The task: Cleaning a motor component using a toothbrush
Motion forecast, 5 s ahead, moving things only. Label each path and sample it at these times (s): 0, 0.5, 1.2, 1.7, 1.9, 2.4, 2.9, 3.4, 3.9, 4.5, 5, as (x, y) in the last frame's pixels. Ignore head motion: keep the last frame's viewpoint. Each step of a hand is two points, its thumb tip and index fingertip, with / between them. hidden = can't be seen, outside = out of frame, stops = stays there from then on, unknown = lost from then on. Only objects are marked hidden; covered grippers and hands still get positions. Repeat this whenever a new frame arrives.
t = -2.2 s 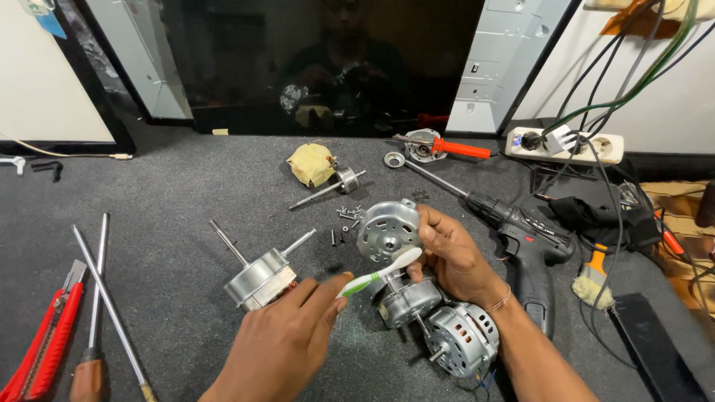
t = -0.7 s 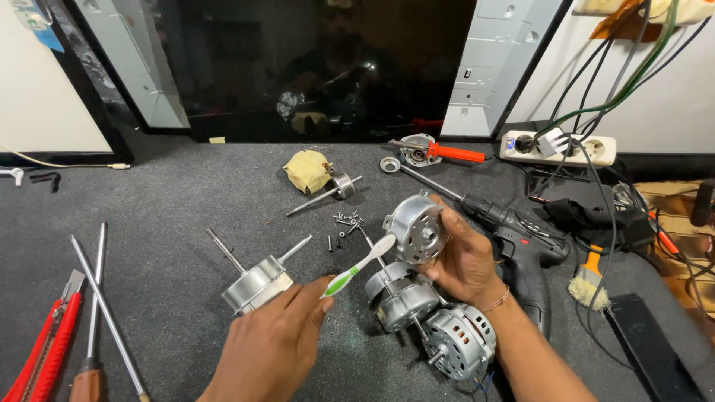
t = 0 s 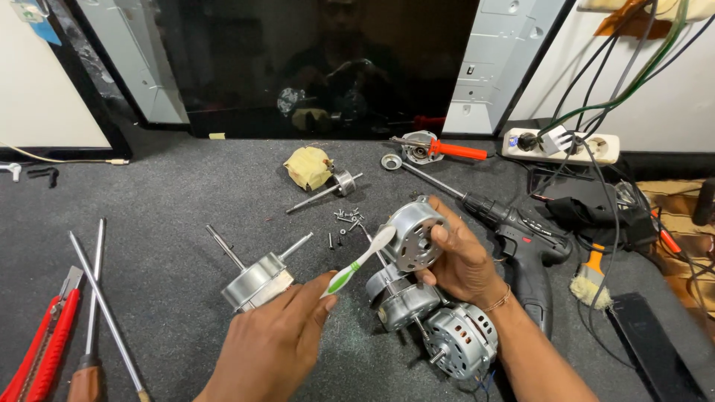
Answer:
white and green toothbrush: (354, 267) (357, 265) (356, 263) (354, 264) (356, 264) (351, 263) (358, 274) (360, 277) (362, 278) stops
round silver motor end cover: (416, 236) (409, 245) (408, 250) (416, 210) (414, 211) (412, 219) (411, 223) stops
left hand: (329, 304)/(333, 276) (334, 304)/(337, 273) (328, 301)/(334, 273) (327, 301)/(331, 277) (327, 300)/(332, 276) (328, 305)/(324, 289) (341, 319)/(330, 310) (342, 320)/(332, 309) (342, 320)/(335, 304) (338, 314)/(327, 304) (341, 316)/(337, 294)
right hand: (433, 234)/(425, 212) (423, 250)/(417, 229) (424, 257)/(410, 237) (453, 201)/(439, 208) (450, 206)/(434, 209) (443, 215)/(431, 218) (440, 217)/(425, 213) (442, 208)/(419, 208) (441, 204)/(419, 212) (438, 204)/(425, 212) (436, 206)/(418, 216)

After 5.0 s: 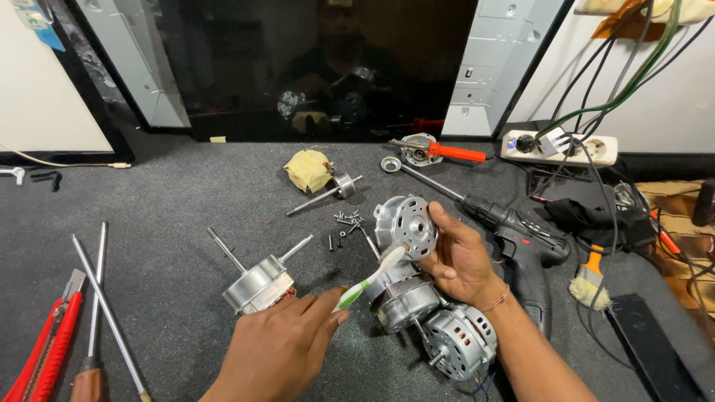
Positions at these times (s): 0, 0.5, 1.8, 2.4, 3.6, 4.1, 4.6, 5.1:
white and green toothbrush: (365, 283) (364, 281) (369, 284) (370, 285) (360, 273) (356, 269) (355, 278) (356, 282)
left hand: (340, 317)/(337, 296) (338, 316)/(333, 299) (340, 316)/(340, 292) (341, 317)/(342, 291) (337, 311)/(334, 291) (339, 315)/(335, 305) (351, 325)/(351, 328) (350, 329)/(334, 338)
right hand: (435, 208)/(417, 218) (440, 205)/(413, 210) (441, 204)/(417, 210) (440, 203)/(413, 209) (447, 203)/(422, 205) (438, 219)/(424, 214) (440, 240)/(412, 232) (427, 233)/(400, 195)

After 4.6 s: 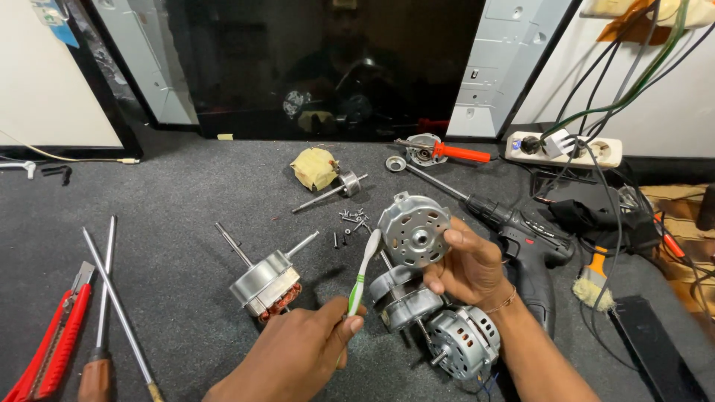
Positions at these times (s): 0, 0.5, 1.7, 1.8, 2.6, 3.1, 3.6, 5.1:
white and green toothbrush: (362, 275) (363, 279) (368, 281) (366, 279) (374, 285) (368, 272) (364, 269) (374, 272)
round silver motor end cover: (416, 231) (413, 231) (410, 226) (410, 226) (399, 227) (395, 223) (394, 221) (390, 217)
left hand: (358, 321)/(357, 324) (356, 325)/(340, 334) (354, 322)/(335, 322) (354, 321)/(334, 320) (355, 318)/(336, 317) (339, 301)/(334, 279) (333, 294)/(329, 276) (347, 300)/(345, 277)
right hand: (446, 238)/(418, 230) (434, 230)/(407, 194) (441, 212)/(408, 194) (439, 210)/(406, 194) (431, 215)/(402, 196) (426, 219)/(398, 195) (423, 221)/(399, 191) (417, 223)/(399, 188)

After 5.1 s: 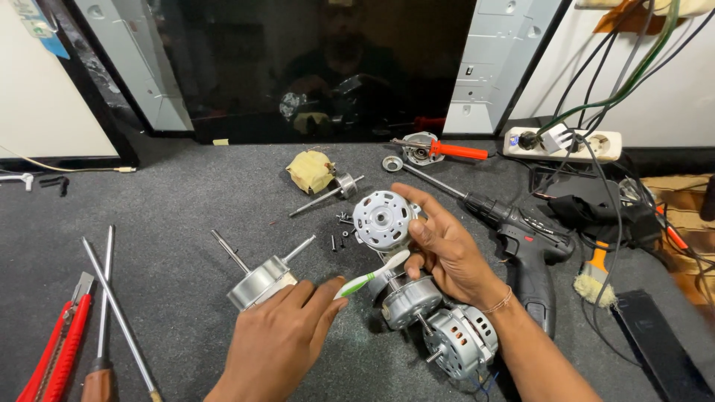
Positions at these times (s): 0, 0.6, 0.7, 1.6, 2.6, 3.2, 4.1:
white and green toothbrush: (370, 276) (369, 271) (366, 267) (359, 263) (348, 254) (353, 266) (363, 266)
left hand: (343, 305)/(341, 282) (338, 300)/(337, 281) (334, 295)/(335, 278) (329, 296)/(328, 279) (323, 290)/(323, 273) (331, 302)/(327, 294) (338, 302)/(339, 280)
right hand: (412, 226)/(394, 190) (412, 225)/(394, 191) (414, 223)/(396, 189) (417, 220)/(398, 196) (410, 238)/(410, 225) (412, 231)/(412, 218) (408, 235)/(404, 226)

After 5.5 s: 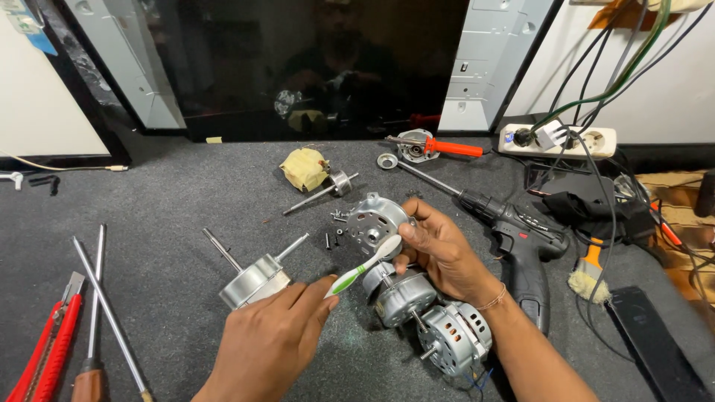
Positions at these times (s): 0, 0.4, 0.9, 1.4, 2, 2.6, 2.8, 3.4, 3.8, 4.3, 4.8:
white and green toothbrush: (361, 268) (357, 265) (334, 250) (341, 254) (343, 262) (350, 268) (349, 265) (361, 273) (344, 257) (349, 267) (345, 259)
round silver motor end cover: (377, 226) (377, 227) (381, 228) (387, 220) (391, 216) (394, 216) (393, 216) (387, 221) stops
left hand: (332, 302)/(332, 280) (330, 299)/(330, 278) (312, 287)/(311, 274) (316, 291)/(314, 279) (320, 299)/(316, 287) (325, 302)/(322, 288) (324, 300)/(322, 285) (331, 305)/(329, 286) (317, 294)/(316, 280) (324, 303)/(319, 291) (322, 298)/(319, 284)
right hand: (401, 231)/(398, 225) (400, 233)/(399, 229) (404, 229)/(406, 228) (413, 219)/(409, 216) (416, 214)/(412, 214) (419, 208)/(417, 207) (418, 210)/(415, 209) (410, 223)/(404, 213) (410, 229)/(405, 218) (408, 231)/(405, 219) (405, 235)/(402, 223)

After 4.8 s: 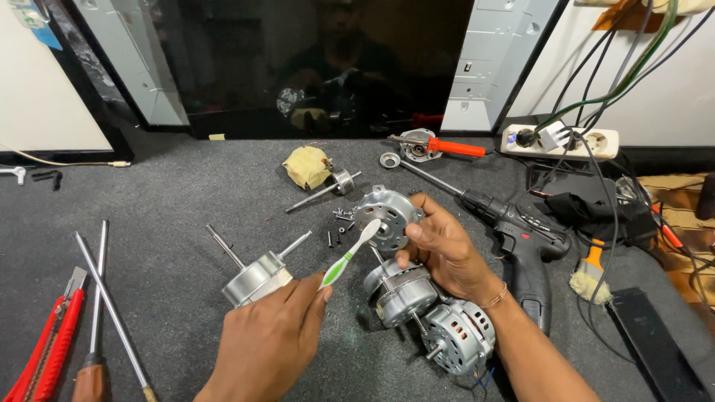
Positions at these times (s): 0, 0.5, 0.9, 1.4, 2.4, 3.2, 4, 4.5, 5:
white and green toothbrush: (347, 256) (353, 265) (344, 259) (342, 259) (358, 265) (346, 255) (359, 268) (346, 261) (338, 244)
left hand: (325, 294)/(322, 280) (326, 296)/(326, 283) (321, 293)/(310, 294) (318, 290)/(313, 292) (332, 299)/(331, 278) (323, 291)/(320, 281) (331, 302)/(331, 282) (322, 294)/(317, 281) (316, 279)/(318, 261)

